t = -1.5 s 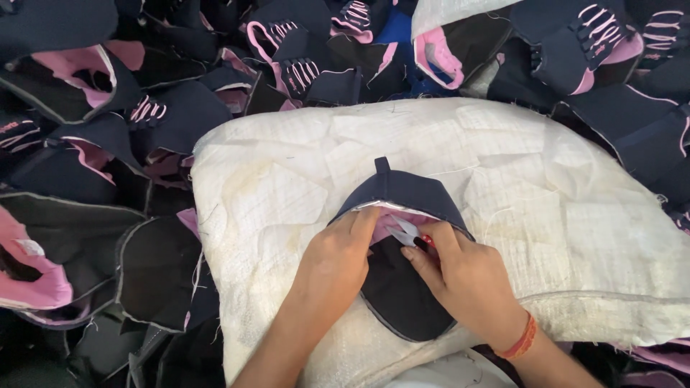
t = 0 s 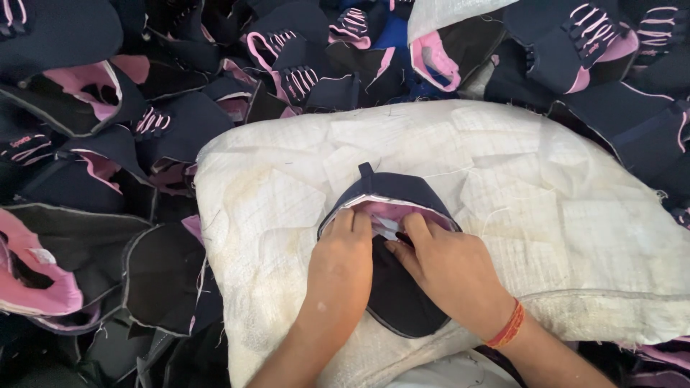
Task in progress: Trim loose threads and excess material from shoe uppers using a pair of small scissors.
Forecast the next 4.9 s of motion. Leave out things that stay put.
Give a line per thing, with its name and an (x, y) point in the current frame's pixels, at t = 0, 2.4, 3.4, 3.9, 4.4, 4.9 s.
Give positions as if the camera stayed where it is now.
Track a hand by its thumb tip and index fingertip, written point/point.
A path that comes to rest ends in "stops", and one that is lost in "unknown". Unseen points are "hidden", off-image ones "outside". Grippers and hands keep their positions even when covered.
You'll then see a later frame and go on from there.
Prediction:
small red-handled scissors: (395, 232) hidden hidden (496, 153) (509, 173) (508, 173)
navy shoe upper with pink lining: hidden hidden hidden (421, 225) (422, 233) (436, 234)
left hand: (358, 244)/(363, 222) (464, 253)/(483, 227) (456, 220)/(462, 213) (379, 218)/(364, 177) (335, 222)/(337, 212) (377, 246)/(369, 211)

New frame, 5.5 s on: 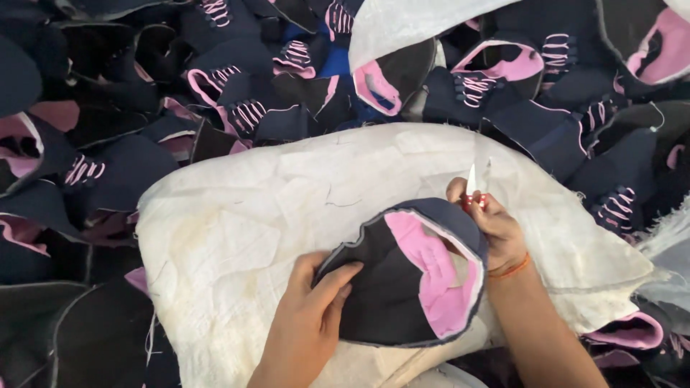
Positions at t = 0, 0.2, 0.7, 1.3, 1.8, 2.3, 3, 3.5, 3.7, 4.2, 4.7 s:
small red-handled scissors: (472, 192) (457, 192) (489, 254) (467, 285) (432, 348) (403, 276) (405, 270) (391, 261) (384, 268) (384, 271) (424, 247)
navy shoe upper with pink lining: (404, 275) (387, 272) (372, 270) (372, 277) (349, 283) (352, 288) (361, 283) (357, 283) (355, 281) (357, 283) (352, 288)
left hand: (346, 289)/(358, 265) (373, 301)/(383, 270) (406, 302)/(407, 289) (406, 279)/(405, 263) (354, 288)/(350, 252) (358, 275)/(357, 252) (371, 269)/(367, 241) (362, 265)/(358, 244) (357, 262)/(354, 244) (354, 303)/(361, 296) (293, 279)/(274, 248)
right hand: (478, 205)/(457, 204) (453, 207)/(437, 210) (435, 247)/(448, 228) (445, 282)/(453, 248) (393, 319)/(389, 292) (396, 293)/(413, 264) (401, 285)/(416, 265) (395, 278)/(404, 266) (392, 285)/(404, 267) (394, 289)/(403, 271) (390, 259)/(412, 231)

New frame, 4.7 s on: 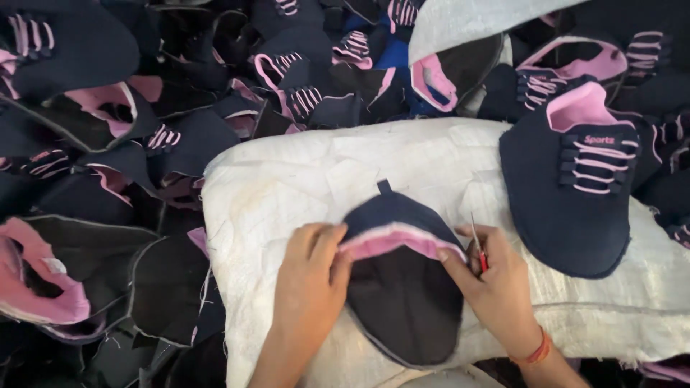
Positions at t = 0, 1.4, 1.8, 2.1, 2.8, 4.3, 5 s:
small red-handled scissors: (479, 248) (456, 245) (459, 275) (439, 271) (445, 245) (396, 264) (366, 273)
navy shoe upper with pink lining: (402, 275) (403, 272) (382, 289) (365, 290) (359, 288) (359, 302) (360, 309)
left hand: (349, 255)/(336, 225) (378, 329)/(356, 286) (375, 326)/(363, 267) (356, 282)/(354, 243) (341, 301)/(333, 234) (329, 275)/(341, 261) (337, 275)/(345, 264)
right hand: (442, 255)/(468, 231) (456, 258)/(448, 240) (414, 291)/(429, 255) (401, 283)/(417, 263) (405, 244)/(422, 213) (394, 291)/(407, 251) (375, 292)/(393, 279)

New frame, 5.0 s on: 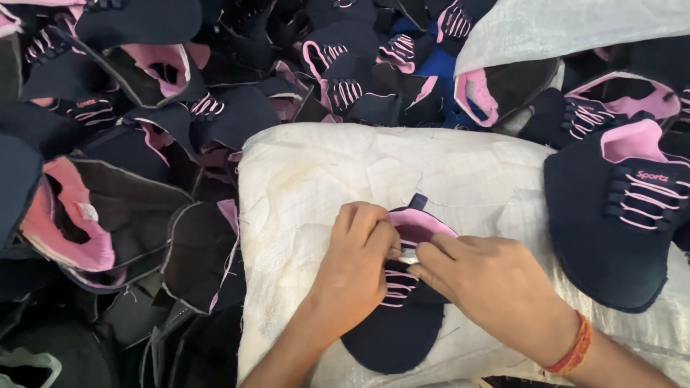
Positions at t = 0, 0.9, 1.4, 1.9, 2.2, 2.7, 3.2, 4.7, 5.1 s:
small red-handled scissors: (410, 255) (428, 257) (417, 258) (417, 268) (452, 262) (442, 226) (481, 235) (470, 283) (422, 249)
navy shoe upper with pink lining: (399, 289) (396, 288) (401, 290) (392, 289) (400, 287) (409, 289) (422, 277) (412, 278) (386, 282)
left hand: (378, 255)/(391, 243) (390, 256)/(400, 240) (382, 263)/(397, 239) (416, 203)/(406, 212) (408, 212)/(404, 211) (400, 225)/(404, 212) (412, 247)/(426, 227) (381, 256)/(397, 241) (350, 266)/(345, 238)
right hand: (416, 275)/(436, 265) (430, 278)/(449, 247) (422, 275)/(441, 256) (419, 290)/(438, 266) (449, 287)/(470, 259) (436, 237)/(460, 218) (474, 251)/(484, 236) (462, 302)/(479, 280) (414, 267)/(434, 227)

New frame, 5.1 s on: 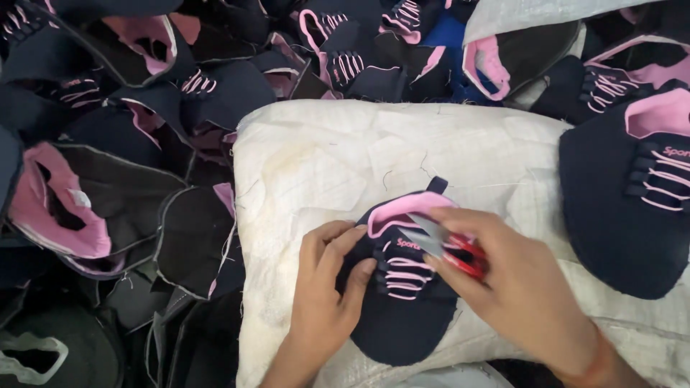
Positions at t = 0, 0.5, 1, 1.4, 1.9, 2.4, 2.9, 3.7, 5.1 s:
small red-handled scissors: (444, 244) (417, 228) (459, 244) (481, 254) (498, 255) (479, 267) (481, 262) (416, 249) (407, 251)
navy shoe upper with pink lining: (404, 278) (406, 276) (408, 266) (424, 255) (411, 266) (419, 265) (413, 271) (405, 281) (411, 280)
left hand: (365, 260)/(360, 231) (365, 269)/(398, 253) (395, 262)/(397, 249) (415, 261)/(416, 241) (357, 223)/(344, 199) (408, 251)/(408, 239) (371, 224)/(377, 222) (370, 243)/(375, 236) (358, 241)/(364, 234)
right hand: (435, 263)/(459, 220) (413, 243)/(426, 212) (435, 252)/(452, 233) (454, 258)/(472, 240) (466, 260)/(484, 243) (448, 265)/(468, 246) (452, 271)/(469, 235) (426, 275)/(431, 236) (425, 273)/(433, 252)

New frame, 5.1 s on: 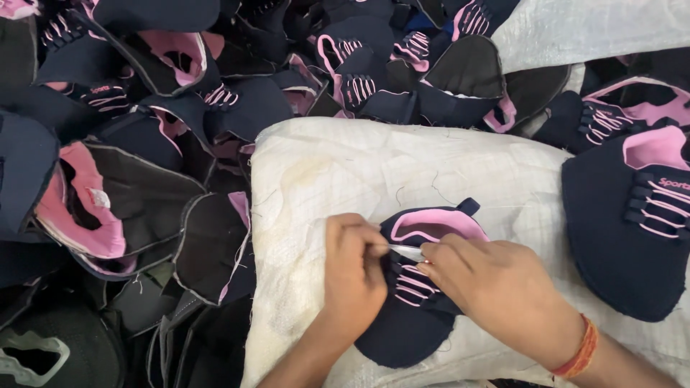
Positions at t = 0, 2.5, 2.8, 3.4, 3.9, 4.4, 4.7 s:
small red-handled scissors: (412, 254) outside (626, 200) (569, 210) (503, 224) (489, 232) (478, 241)
navy shoe upper with pink lining: (631, 224) outside (471, 189) (429, 186) (405, 216) (400, 231) (396, 254)
left hand: (365, 245)/(372, 237) (629, 124)/(685, 80) (432, 148)/(430, 142) (379, 161)/(379, 149) (416, 274)/(414, 253) (378, 281)/(376, 278) (300, 213)/(288, 217)
right hand: (429, 275)/(437, 255) outside (574, 214)/(588, 178) (517, 201)/(531, 180) (469, 215)/(478, 191) (463, 245)/(467, 203) (475, 246)/(462, 202)

